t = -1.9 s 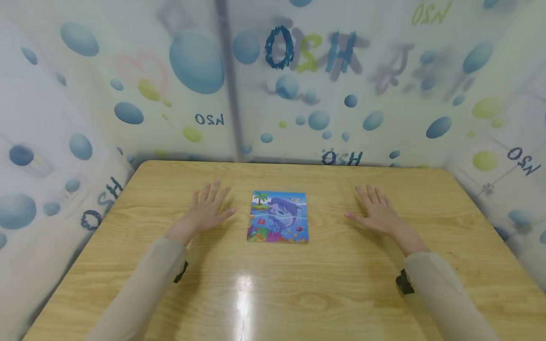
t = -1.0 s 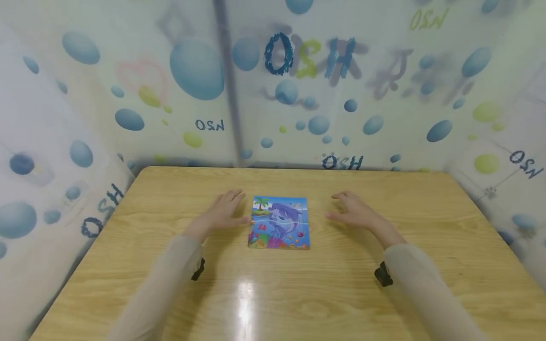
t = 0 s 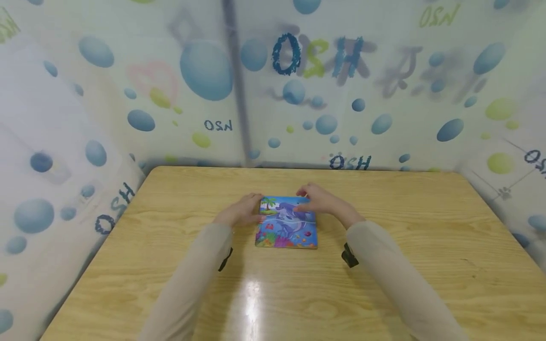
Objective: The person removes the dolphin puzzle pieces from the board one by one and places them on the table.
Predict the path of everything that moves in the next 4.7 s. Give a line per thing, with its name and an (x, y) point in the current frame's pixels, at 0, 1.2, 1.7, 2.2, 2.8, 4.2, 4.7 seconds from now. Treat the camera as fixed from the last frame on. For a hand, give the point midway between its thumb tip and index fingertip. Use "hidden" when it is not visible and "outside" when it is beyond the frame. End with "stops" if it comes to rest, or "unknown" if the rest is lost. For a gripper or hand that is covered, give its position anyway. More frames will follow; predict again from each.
right hand: (291, 202) (267, 207) (267, 208) (266, 208) (265, 207) (265, 202) (266, 200)

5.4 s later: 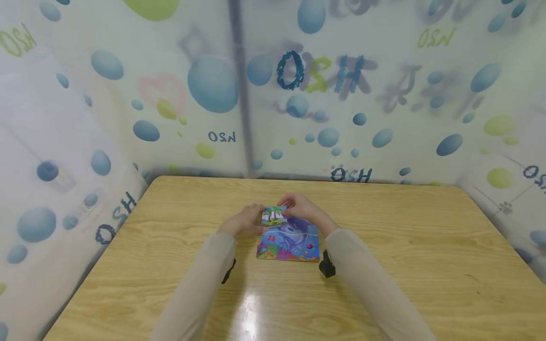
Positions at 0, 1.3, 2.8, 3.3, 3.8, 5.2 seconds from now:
palm tree puzzle piece: (272, 215) (306, 214) (330, 214) stops
right hand: (276, 210) (303, 209) (326, 211) (329, 209) (327, 206) (292, 212)

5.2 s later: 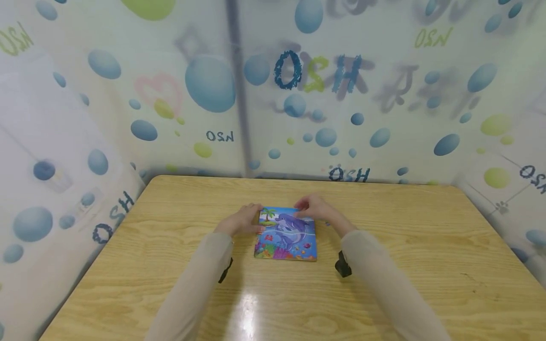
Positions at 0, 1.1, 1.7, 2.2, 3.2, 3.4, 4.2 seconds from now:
dolphin head puzzle piece: (287, 215) (287, 215) (286, 215) (285, 215) (295, 214) (300, 214) (323, 211)
right hand: (290, 212) (284, 219) (282, 218) (282, 213) (293, 212) (297, 211) (320, 208)

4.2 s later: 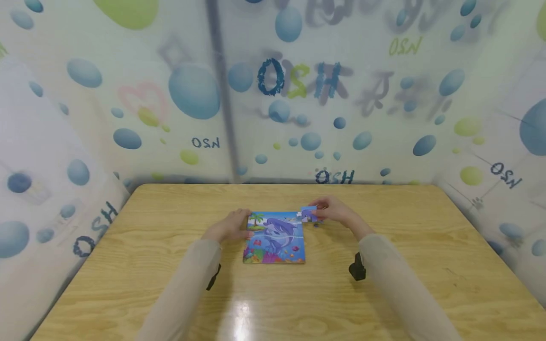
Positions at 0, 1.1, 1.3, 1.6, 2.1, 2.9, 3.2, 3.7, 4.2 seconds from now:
dolphin head puzzle piece: (309, 213) (335, 213) (335, 214) stops
right hand: (306, 210) (334, 209) (336, 210) (337, 212) (339, 214) (333, 206) (317, 205) (293, 215) (284, 223)

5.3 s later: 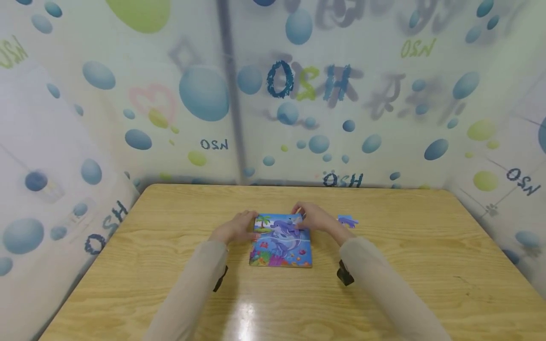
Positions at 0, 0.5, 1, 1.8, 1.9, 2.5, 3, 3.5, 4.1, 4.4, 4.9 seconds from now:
blue sky and dolphin back puzzle piece: (299, 221) (301, 219) (309, 216) (330, 215) (333, 216) (348, 217) (361, 218) (369, 219) (369, 221) stops
right hand: (290, 221) (294, 219) (303, 216) (324, 214) (327, 214) (342, 215) (354, 216) (363, 215) (367, 219) (367, 219) (366, 214)

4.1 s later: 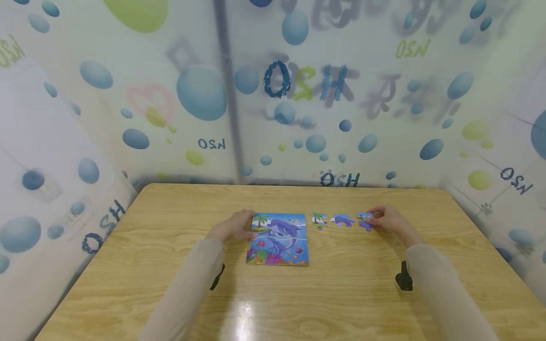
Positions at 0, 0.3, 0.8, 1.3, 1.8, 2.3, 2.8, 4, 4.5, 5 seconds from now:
right hand: (363, 218) (364, 218) (362, 213) (348, 211) (328, 210) (306, 213) (283, 222) (260, 237) (260, 235) (262, 229)

